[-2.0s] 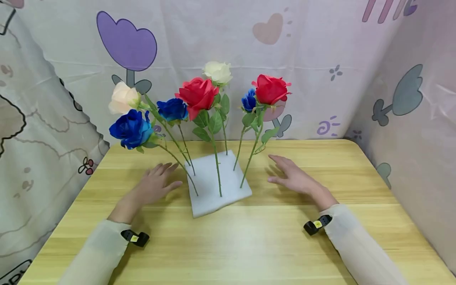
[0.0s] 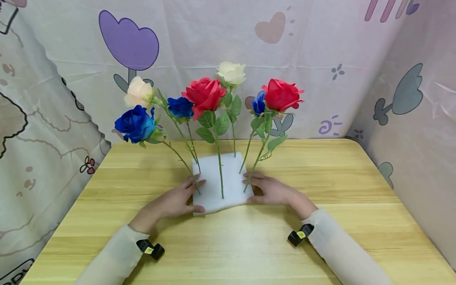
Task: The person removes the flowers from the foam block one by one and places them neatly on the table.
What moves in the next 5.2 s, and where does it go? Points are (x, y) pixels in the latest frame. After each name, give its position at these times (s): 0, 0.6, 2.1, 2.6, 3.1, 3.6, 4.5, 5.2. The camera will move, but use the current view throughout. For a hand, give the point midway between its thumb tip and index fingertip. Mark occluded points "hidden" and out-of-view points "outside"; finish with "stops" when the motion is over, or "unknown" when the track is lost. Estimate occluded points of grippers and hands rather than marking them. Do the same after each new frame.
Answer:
red rose: (271, 125) (271, 125) (271, 125) (271, 144) (268, 142) (262, 140) (261, 136) (281, 127)
right hand: (241, 193) (242, 200) (240, 201) (240, 196) (236, 199) (236, 198) (237, 197) (253, 187)

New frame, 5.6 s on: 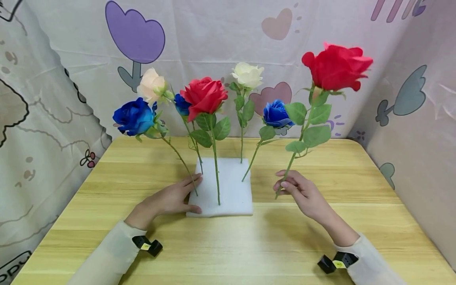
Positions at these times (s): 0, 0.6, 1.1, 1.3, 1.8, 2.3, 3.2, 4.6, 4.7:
red rose: (313, 111) (314, 111) (294, 132) (284, 139) (275, 156) (263, 165) (255, 172) stops
right hand: (276, 181) (291, 174) (284, 179) (280, 184) (272, 193) (263, 201) (253, 202) (252, 183) (252, 180)

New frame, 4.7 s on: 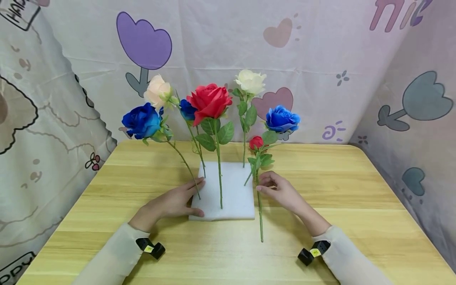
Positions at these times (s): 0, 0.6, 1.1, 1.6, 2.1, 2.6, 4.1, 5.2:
blue rose: (269, 138) (269, 138) (269, 138) (257, 137) (248, 138) (253, 137) (259, 128) (264, 132)
right hand: (254, 184) (250, 177) (246, 178) (241, 176) (239, 174) (241, 175) (247, 172) (262, 178)

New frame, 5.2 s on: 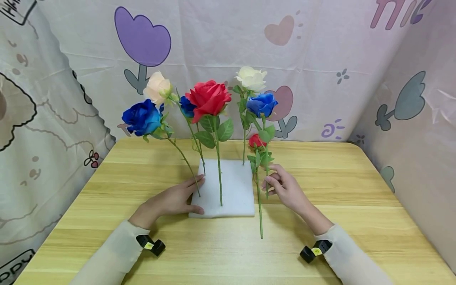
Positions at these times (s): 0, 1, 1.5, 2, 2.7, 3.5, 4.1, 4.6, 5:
blue rose: (264, 130) (287, 143) (295, 149) (290, 159) (284, 161) (278, 170) stops
right hand: (261, 175) (277, 184) (287, 189) (285, 194) (281, 190) (278, 195) stops

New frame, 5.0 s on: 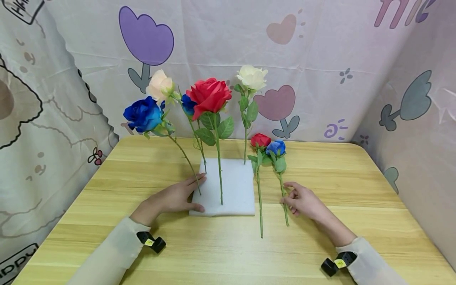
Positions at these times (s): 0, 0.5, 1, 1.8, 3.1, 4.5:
right hand: (279, 193) (278, 191) (272, 184) (258, 169) (243, 150) (238, 156)

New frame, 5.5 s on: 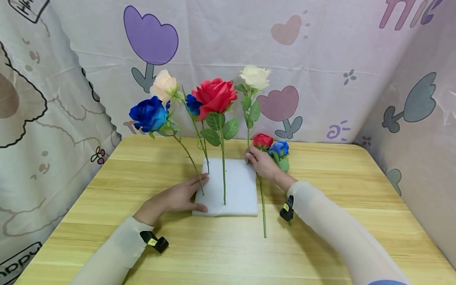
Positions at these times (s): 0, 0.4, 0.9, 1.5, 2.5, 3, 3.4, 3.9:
white rose: (250, 107) (250, 106) (249, 105) (252, 102) (257, 94) (256, 90) (263, 91) (281, 94)
right hand: (242, 157) (242, 156) (242, 155) (244, 153) (248, 149) (251, 144) (256, 145) (260, 149)

